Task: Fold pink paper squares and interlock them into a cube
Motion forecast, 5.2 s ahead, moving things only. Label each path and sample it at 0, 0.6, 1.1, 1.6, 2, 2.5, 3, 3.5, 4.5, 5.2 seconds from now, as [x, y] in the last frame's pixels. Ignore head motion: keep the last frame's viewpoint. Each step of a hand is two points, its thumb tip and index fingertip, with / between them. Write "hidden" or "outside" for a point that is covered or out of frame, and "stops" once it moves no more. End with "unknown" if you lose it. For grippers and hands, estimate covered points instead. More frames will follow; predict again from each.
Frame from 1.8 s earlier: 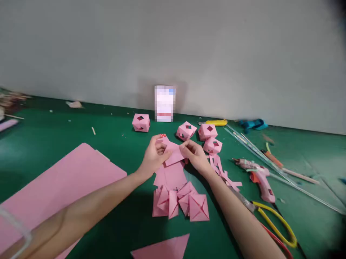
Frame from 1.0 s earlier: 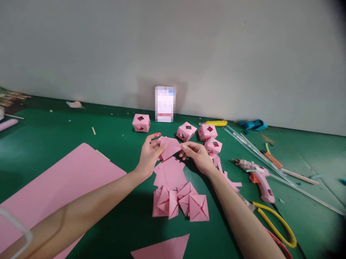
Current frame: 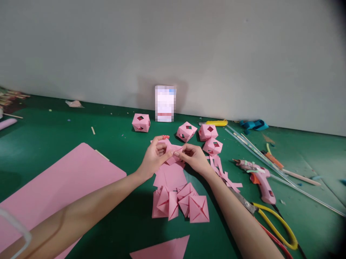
right hand: [175, 154]/[180, 156] [175, 154]/[179, 156] [175, 154]/[180, 156] [176, 153]/[180, 155] [179, 148]/[181, 152] [183, 143]/[183, 153] [176, 150]/[180, 156] [173, 153]/[178, 159] [181, 145]/[181, 149] [185, 144]/[184, 151]

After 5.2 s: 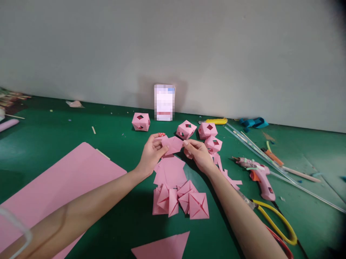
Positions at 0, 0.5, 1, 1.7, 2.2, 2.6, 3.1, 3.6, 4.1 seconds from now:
folded pink paper unit: [172, 145] [171, 149] [171, 149] [173, 152] [173, 152] [174, 153] [174, 153] [174, 154] [172, 150]
left hand: [172, 145]/[164, 136] [174, 148]/[168, 138] [174, 149]/[168, 138] [175, 153]/[169, 140] [175, 154]/[170, 141] [176, 155]/[170, 141] [175, 155]/[170, 141] [176, 155]/[170, 140] [174, 150]/[167, 139]
right hand: [185, 142]/[183, 149] [176, 149]/[177, 152] [175, 149]/[180, 154] [178, 146]/[180, 149] [180, 145]/[183, 148] [180, 145]/[182, 149] [184, 141]/[182, 149] [180, 143]/[182, 148] [177, 145]/[179, 153]

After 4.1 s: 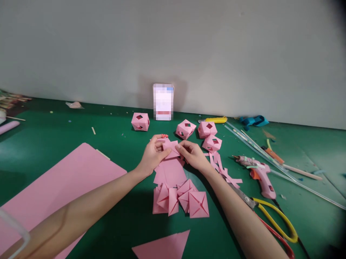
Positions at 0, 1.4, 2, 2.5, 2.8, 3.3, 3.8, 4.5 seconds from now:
folded pink paper unit: [171, 149] [169, 147] [168, 145] [169, 146] [169, 148] [167, 149] [164, 152] [198, 178]
left hand: [173, 149]/[167, 138] [171, 146]/[164, 138] [170, 144]/[162, 136] [172, 147]/[165, 137] [173, 149]/[168, 138] [173, 147]/[166, 136] [172, 145]/[165, 136] [159, 134]/[163, 137]
right hand: [176, 145]/[179, 152] [175, 150]/[179, 155] [177, 147]/[177, 155] [176, 150]/[178, 155] [174, 150]/[178, 155] [174, 149]/[178, 156] [172, 152]/[175, 156] [211, 176]/[214, 184]

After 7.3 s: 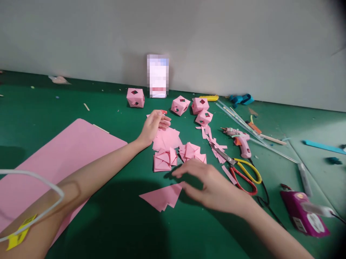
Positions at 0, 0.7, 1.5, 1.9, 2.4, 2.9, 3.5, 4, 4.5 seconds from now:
pink paper triangle: [158, 199] [158, 200] [170, 123] [167, 121] [162, 118] [167, 117] [165, 121] [167, 121] [168, 115]
stack of pink paper triangles: [171, 196] [170, 203] [177, 123] [187, 121] [179, 134] stops
left hand: [162, 110]/[165, 115] [162, 110]/[166, 115] [169, 116]/[166, 111] [167, 117]/[164, 111] [157, 111]/[154, 109] [169, 118]/[159, 105] [166, 115]/[160, 108] [165, 116]/[159, 109] [169, 117]/[169, 112]
right hand: [184, 183]/[172, 175] [174, 211]/[161, 189] [178, 125]/[178, 120] [189, 123]/[188, 119] [181, 123]/[178, 121] [171, 118]/[173, 113] [170, 130]/[168, 106] [165, 130]/[167, 118] [167, 118]/[169, 121]

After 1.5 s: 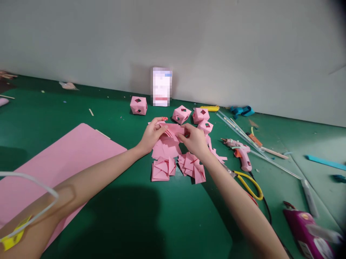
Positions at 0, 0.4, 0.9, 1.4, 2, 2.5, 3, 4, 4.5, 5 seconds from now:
pink paper triangle: [171, 132] [167, 130] [163, 126] [168, 126] [166, 129] [167, 129] [168, 124] [170, 127] [167, 122] [165, 122]
stack of pink paper triangles: [177, 132] [187, 131] [179, 143] stops
left hand: [170, 126]/[167, 120] [168, 126]/[165, 120] [159, 119]/[156, 117] [169, 128]/[160, 114] [167, 124]/[162, 117] [166, 125]/[161, 118] [170, 126]/[170, 121] [172, 127]/[171, 118] [166, 120]/[158, 110] [169, 123]/[163, 114]
right hand: [178, 134]/[178, 130] [189, 133]/[188, 129] [181, 133]/[179, 131] [172, 127]/[174, 123] [170, 139]/[170, 116] [165, 139]/[168, 127] [168, 127]/[170, 130] [170, 128]/[172, 129] [171, 126]/[171, 128] [169, 126]/[174, 131]

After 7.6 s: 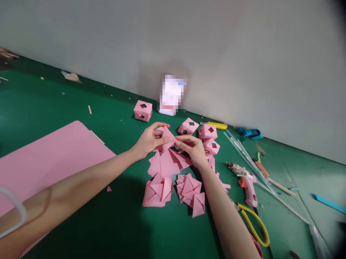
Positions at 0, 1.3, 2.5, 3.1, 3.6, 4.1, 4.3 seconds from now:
pink paper triangle: [168, 139] [169, 137] [173, 135] [176, 135] [178, 134] [173, 135] [171, 137]
right hand: [176, 143]/[176, 138] [178, 139]/[179, 142] [183, 137]/[184, 141] [185, 135]/[186, 140] [186, 135]/[188, 141] [181, 138]/[181, 143] [177, 140]/[178, 145]

